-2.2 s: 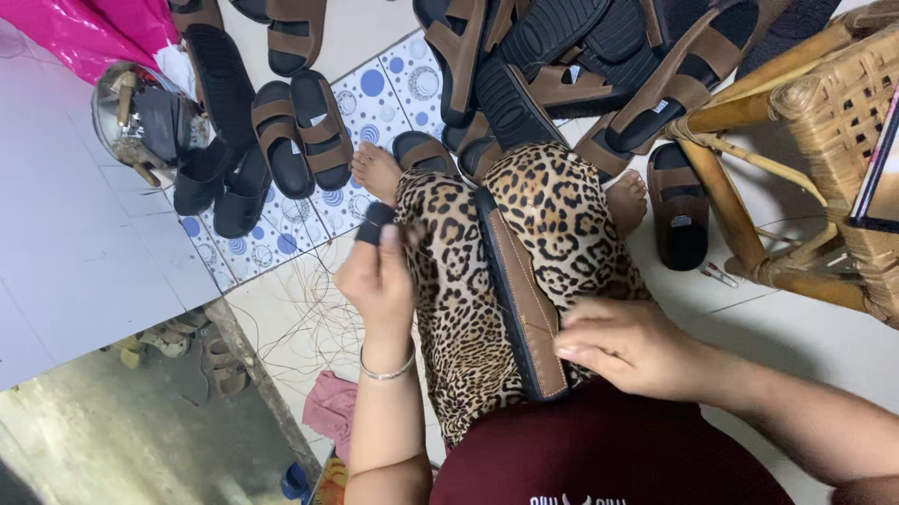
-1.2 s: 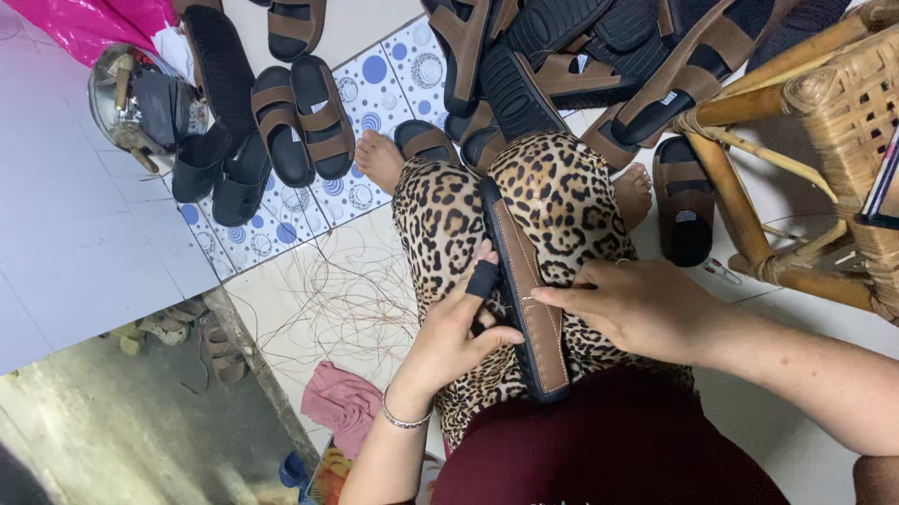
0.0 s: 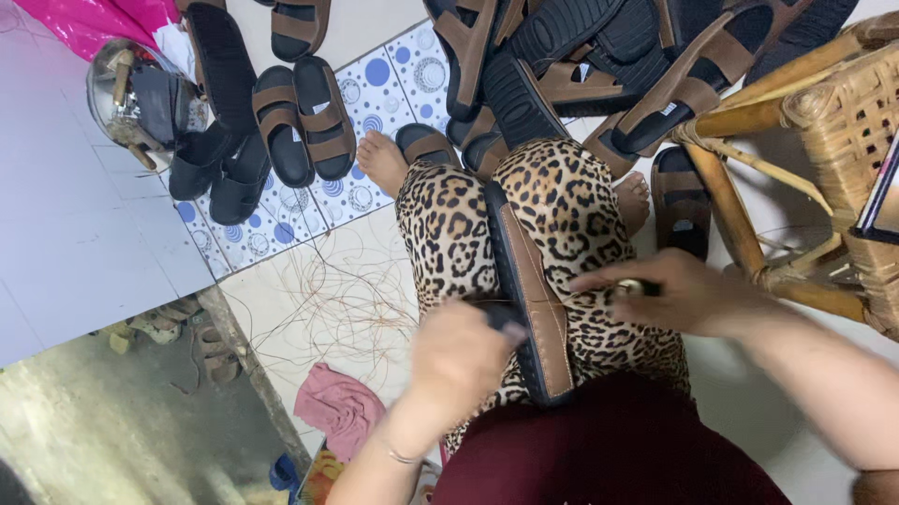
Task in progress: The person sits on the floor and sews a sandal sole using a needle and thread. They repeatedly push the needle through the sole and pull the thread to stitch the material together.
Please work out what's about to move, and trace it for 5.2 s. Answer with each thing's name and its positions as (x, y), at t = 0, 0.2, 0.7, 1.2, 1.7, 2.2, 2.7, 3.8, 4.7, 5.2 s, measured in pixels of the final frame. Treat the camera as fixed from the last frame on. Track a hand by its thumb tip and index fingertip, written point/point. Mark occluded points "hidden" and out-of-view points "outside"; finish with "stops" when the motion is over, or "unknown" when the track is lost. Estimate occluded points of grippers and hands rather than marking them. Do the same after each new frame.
sewing awl needle: (618, 288) (611, 289) (549, 335) hidden hidden hidden hidden (532, 297) (570, 302) (871, 192)
thin brown thread: (555, 303) (561, 301) (525, 310) (540, 338) (551, 304) (513, 283) (484, 305) (500, 303) (552, 295) (550, 296)
left hand: (508, 315)/(493, 348) (542, 322)/(547, 343) (495, 342)/(488, 344) (551, 396)/(543, 385) (493, 355)/(491, 380) (364, 189)/(393, 185) (413, 289)/(395, 260) (478, 328)/(472, 332) (573, 367)/(515, 304) (515, 370)/(513, 334)
right hand: (613, 317)/(580, 299) (584, 306)/(596, 321) (535, 346)/(519, 330) (555, 328)/(527, 322) (689, 220)/(685, 228) (555, 307)/(550, 327) (567, 286)/(605, 307) (550, 306)/(518, 272) (598, 310)/(588, 303) (817, 178)/(817, 155)

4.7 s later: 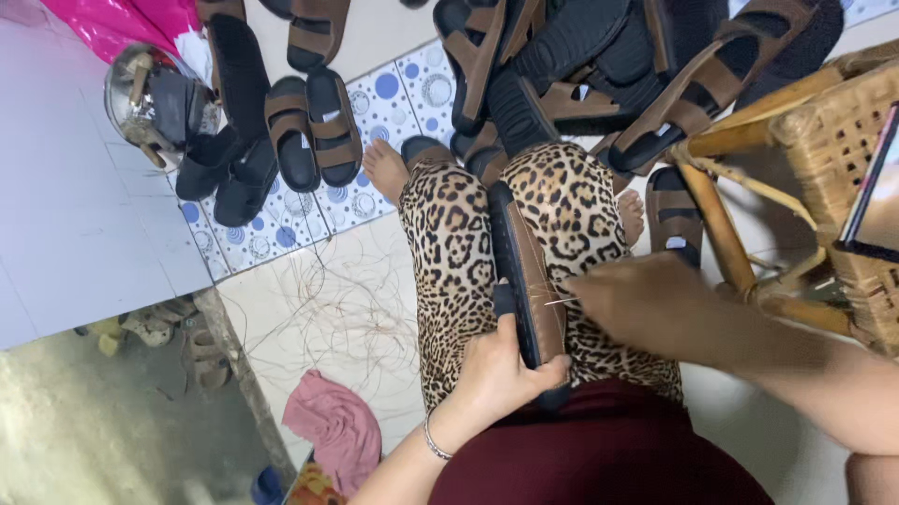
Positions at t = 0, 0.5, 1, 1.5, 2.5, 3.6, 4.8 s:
sewing awl needle: (562, 300) (842, 195) (595, 326) (655, 219) (523, 292) (552, 314) (670, 216)
thin brown thread: (545, 293) (542, 292) (516, 296) (527, 309) (495, 299) (527, 353) (533, 292)
left hand: (564, 363)/(508, 302) (508, 365)/(506, 331) (356, 183)/(380, 164) (334, 246)/(310, 258) (506, 328)/(488, 279) (512, 347)/(514, 342) (333, 209)/(317, 225)
right hand: (589, 308)/(579, 301) (792, 182)/(792, 161) (562, 322)/(546, 331) (625, 243)/(636, 178) (530, 297)/(516, 274) (536, 314)/(510, 308) (639, 229)/(637, 182)

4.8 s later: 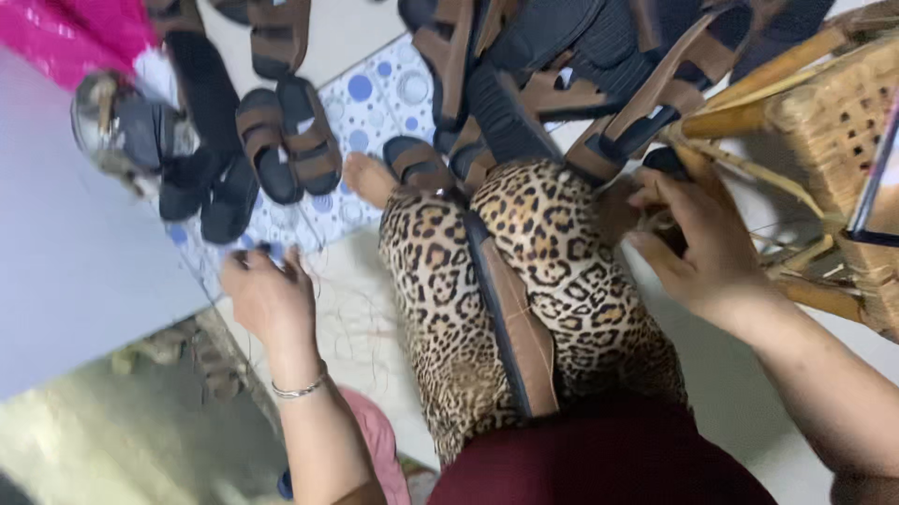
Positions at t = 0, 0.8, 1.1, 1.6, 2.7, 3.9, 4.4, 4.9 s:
sewing awl needle: (657, 224) (516, 300) (498, 304) (509, 299) (502, 306) hidden hidden (689, 214)
thin brown thread: (520, 311) (542, 344) (542, 344) (473, 301) (485, 309) (532, 307) (508, 310) (523, 311)
left hand: (306, 241)/(293, 257) (513, 337)/(481, 264) (508, 341)/(478, 268) (371, 313)/(344, 314) (480, 311)/(472, 324) (473, 363)/(462, 388) (289, 189)/(298, 162) (299, 257)/(281, 276)
right hand: (625, 241)/(621, 188) (589, 319)/(524, 293) (517, 309)/(503, 294) (533, 311)/(502, 278) (537, 315)/(511, 286) (795, 147)/(793, 137) (553, 353)/(545, 359) (654, 236)/(655, 198)

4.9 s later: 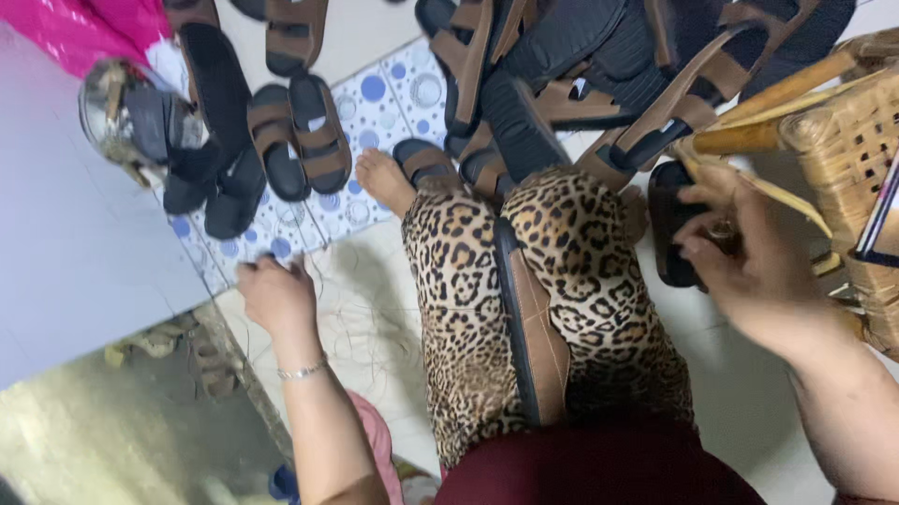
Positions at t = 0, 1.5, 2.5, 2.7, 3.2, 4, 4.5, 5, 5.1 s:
brown sandal with black sole: (532, 324) (533, 326) (523, 303) (530, 319) stops
sewing awl needle: (714, 229) (522, 304) (541, 284) (556, 300) (601, 348) (553, 314) (528, 296) (527, 295) (529, 305)
thin brown thread: (537, 316) (504, 319) (524, 302) (541, 294) (540, 340) (515, 304) (497, 307) stops
left hand: (311, 250)/(291, 268) (493, 323)/(492, 319) (556, 336)/(521, 338) (558, 353)/(517, 345) (442, 242)/(458, 259) (390, 262)/(370, 240) (510, 327)/(487, 248) (515, 323)/(492, 249) (519, 327)/(492, 252)
right hand: (676, 248)/(680, 210) (548, 312)/(527, 281) (545, 281)/(558, 272) (735, 165)/(737, 153) (577, 339)/(570, 344) (611, 310)/(563, 276) (579, 312)/(540, 292) (584, 308)/(534, 281) (600, 312)/(540, 285)

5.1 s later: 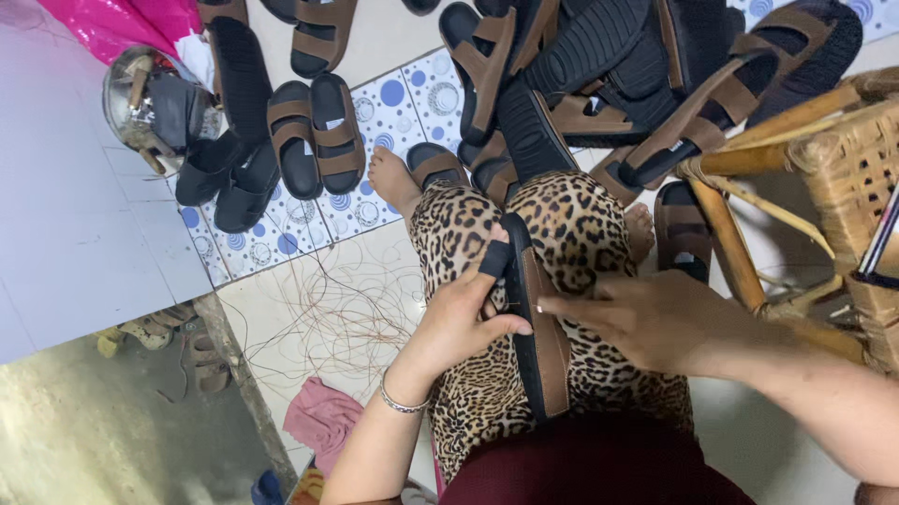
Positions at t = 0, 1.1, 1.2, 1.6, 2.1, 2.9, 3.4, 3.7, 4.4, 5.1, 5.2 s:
brown sandal with black sole: (537, 318) (542, 314) (542, 318) (544, 315) (545, 299) (549, 318) (549, 318) (545, 304) (541, 313) stops
sewing awl needle: (538, 307) (527, 289) (524, 292) (537, 297) (626, 286) (607, 299) (596, 306) (625, 296) (662, 253) (696, 214) (701, 208)
thin brown thread: (508, 304) (508, 304) (505, 297) (519, 307) (570, 284) (531, 329) (558, 325) (590, 277) (553, 303) (533, 283) (540, 301)
left hand: (527, 328)/(504, 256) (533, 318)/(510, 238) (533, 316)/(500, 251) (505, 306)/(506, 304) (550, 332)/(555, 349) (510, 320)/(521, 313) (560, 373)/(528, 368) (564, 337)/(569, 346) (499, 327)/(521, 339) (367, 161)/(373, 189) (347, 186)/(334, 216)
right hand: (606, 318)/(549, 289) (546, 301)/(541, 283) (539, 301)/(531, 279) (568, 313)/(547, 285) (602, 303)/(593, 315) (560, 301)/(560, 306) (573, 322)/(553, 303) (594, 313)/(584, 327) (670, 241)/(665, 229) (618, 239)/(608, 236) (663, 220)/(664, 177)

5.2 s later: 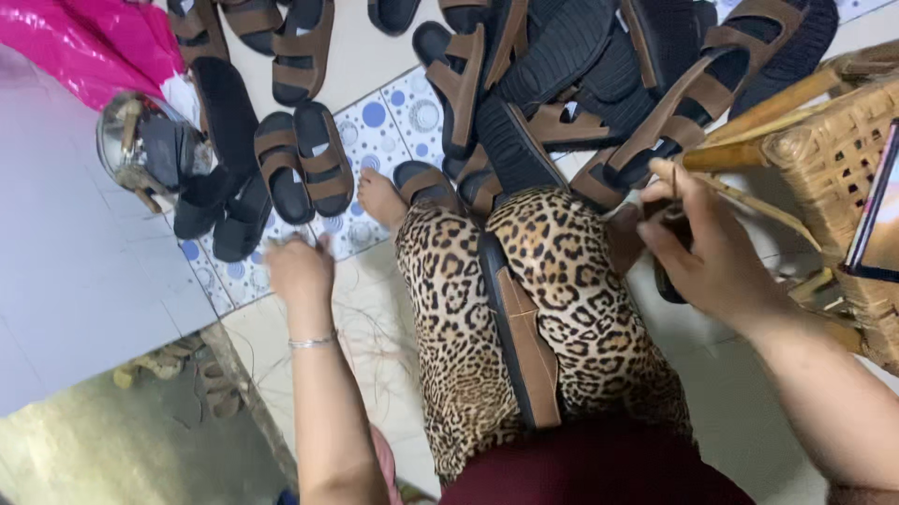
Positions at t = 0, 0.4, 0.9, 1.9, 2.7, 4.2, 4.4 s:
sewing awl needle: (669, 215) (524, 302) (513, 301) (601, 291) (546, 319) (521, 297) (512, 295)
thin brown thread: (524, 313) (502, 310) (491, 308) (522, 304) (533, 362) (489, 305) (487, 306)
left hand: (330, 212)/(320, 243) (510, 342)/(475, 247) (515, 334)/(487, 243) (422, 309)/(410, 285) (514, 379)/(495, 380) (488, 325)/(457, 238) (510, 327)/(479, 240)
right hand: (632, 229)/(632, 185) (573, 312)/(532, 298) (558, 315)/(533, 304) (594, 324)/(565, 284) (528, 332)/(507, 327) (569, 305)/(524, 290) (561, 300)/(523, 291)

